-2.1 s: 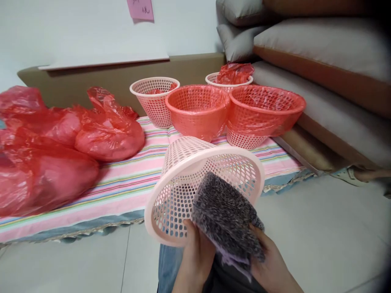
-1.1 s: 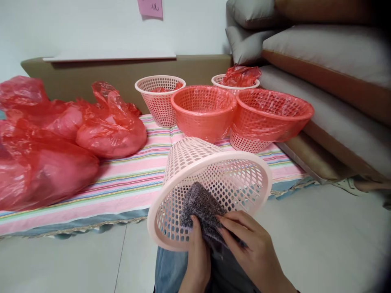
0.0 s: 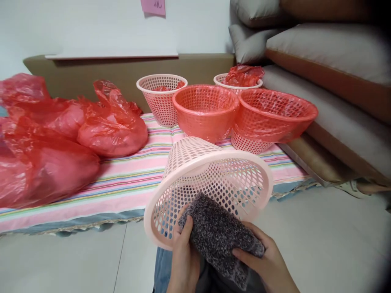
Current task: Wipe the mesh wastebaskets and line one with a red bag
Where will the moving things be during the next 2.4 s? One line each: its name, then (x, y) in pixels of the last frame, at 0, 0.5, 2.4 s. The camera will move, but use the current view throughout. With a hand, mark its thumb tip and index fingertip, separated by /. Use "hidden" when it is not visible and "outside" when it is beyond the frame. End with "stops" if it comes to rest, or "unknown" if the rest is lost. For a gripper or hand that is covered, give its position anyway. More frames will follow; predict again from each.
left hand: (191, 212)/(188, 204) (210, 236)/(199, 227) (172, 225)/(145, 220)
right hand: (234, 246)/(232, 223) (244, 242)/(248, 211) unknown

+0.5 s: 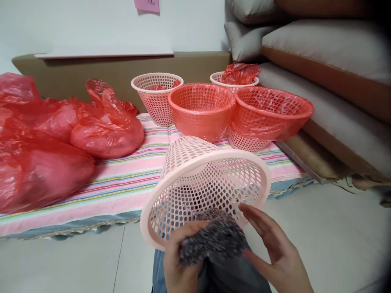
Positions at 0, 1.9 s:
left hand: (205, 239)/(194, 230) (167, 228)/(135, 226)

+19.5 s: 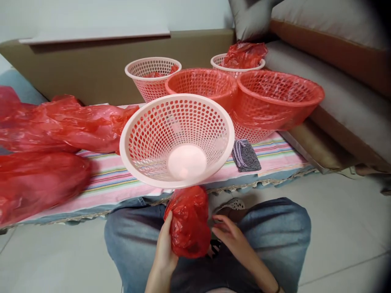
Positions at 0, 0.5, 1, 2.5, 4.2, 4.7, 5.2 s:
red plastic bag: (189, 221) (196, 228) (210, 222) (205, 239) (184, 226) (175, 195) hidden
left hand: (174, 212)/(181, 207) (180, 222)/(185, 216) (181, 229)/(177, 214) (193, 219)/(193, 215) (91, 251)/(66, 268) unknown
right hand: (215, 226)/(213, 218) (211, 218)/(210, 221) (241, 216)/(242, 216) outside (267, 208)/(266, 206) unknown

